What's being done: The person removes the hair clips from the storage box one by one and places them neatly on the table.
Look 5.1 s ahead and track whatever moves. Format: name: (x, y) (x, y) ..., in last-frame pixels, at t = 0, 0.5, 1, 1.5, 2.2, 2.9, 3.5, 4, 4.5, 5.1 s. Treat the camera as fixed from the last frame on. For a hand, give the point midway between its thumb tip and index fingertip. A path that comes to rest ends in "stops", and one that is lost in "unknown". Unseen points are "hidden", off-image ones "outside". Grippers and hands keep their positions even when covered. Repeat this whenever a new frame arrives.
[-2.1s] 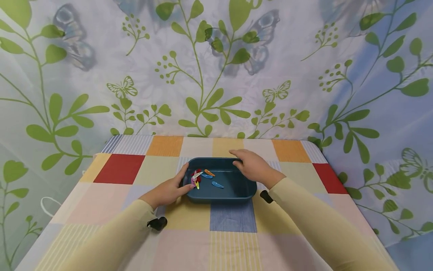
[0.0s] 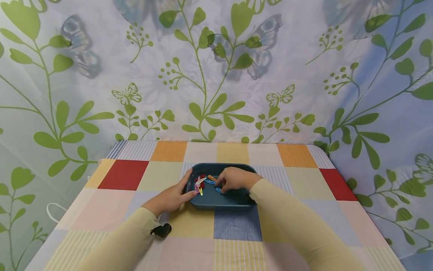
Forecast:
light blue hair clip: (220, 190) (220, 190) (221, 190) (220, 189) (220, 188) (217, 181) (226, 164) (242, 156) (257, 156) (264, 165)
right hand: (221, 191) (221, 191) (221, 192) (222, 193) (222, 192) (219, 181) (227, 165) (245, 156) (260, 156) (268, 166)

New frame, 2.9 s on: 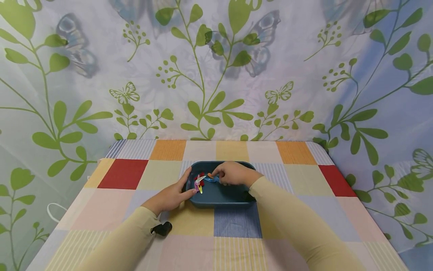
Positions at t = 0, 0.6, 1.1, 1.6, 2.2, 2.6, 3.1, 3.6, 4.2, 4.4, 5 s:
light blue hair clip: (216, 179) (225, 163) (241, 154) (256, 154) (263, 163) (262, 167) (262, 170) stops
right hand: (219, 179) (226, 163) (244, 154) (259, 154) (267, 163) (267, 168) (265, 171) stops

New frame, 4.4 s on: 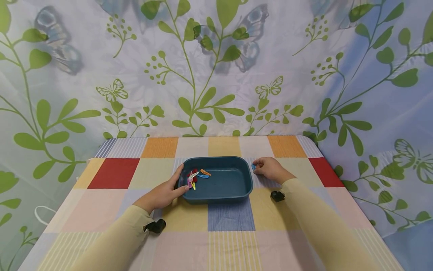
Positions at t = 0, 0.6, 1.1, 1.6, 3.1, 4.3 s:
right hand: (257, 169) (257, 169) (259, 165) (247, 153) (208, 171) (208, 176)

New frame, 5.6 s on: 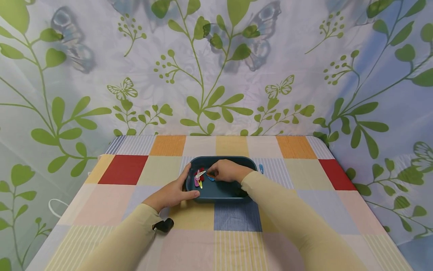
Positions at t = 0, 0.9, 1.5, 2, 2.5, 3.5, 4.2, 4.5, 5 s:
orange hair clip: (210, 176) (210, 176) (209, 174) (210, 173) (210, 170) (221, 156) (239, 149) (246, 148) (260, 152)
right hand: (213, 177) (212, 178) (213, 175) (214, 174) (212, 171) (223, 156) (241, 149) (248, 149) (263, 152)

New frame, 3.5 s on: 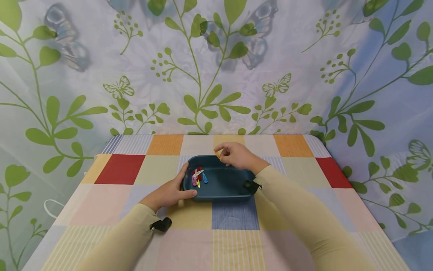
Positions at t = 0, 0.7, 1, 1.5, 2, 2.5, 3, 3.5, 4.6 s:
orange hair clip: (219, 155) (237, 148) (244, 147) (258, 150) (263, 158) (263, 163) stops
right hand: (220, 155) (239, 148) (246, 147) (261, 151) (267, 157) (267, 163) stops

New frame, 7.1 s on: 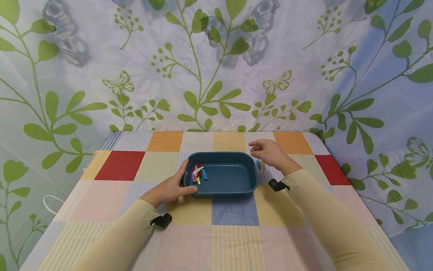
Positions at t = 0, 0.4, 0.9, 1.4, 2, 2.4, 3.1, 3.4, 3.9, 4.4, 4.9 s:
right hand: (253, 149) (243, 151) (235, 153) (228, 155) (217, 160) (213, 162) (209, 174) (208, 177) stops

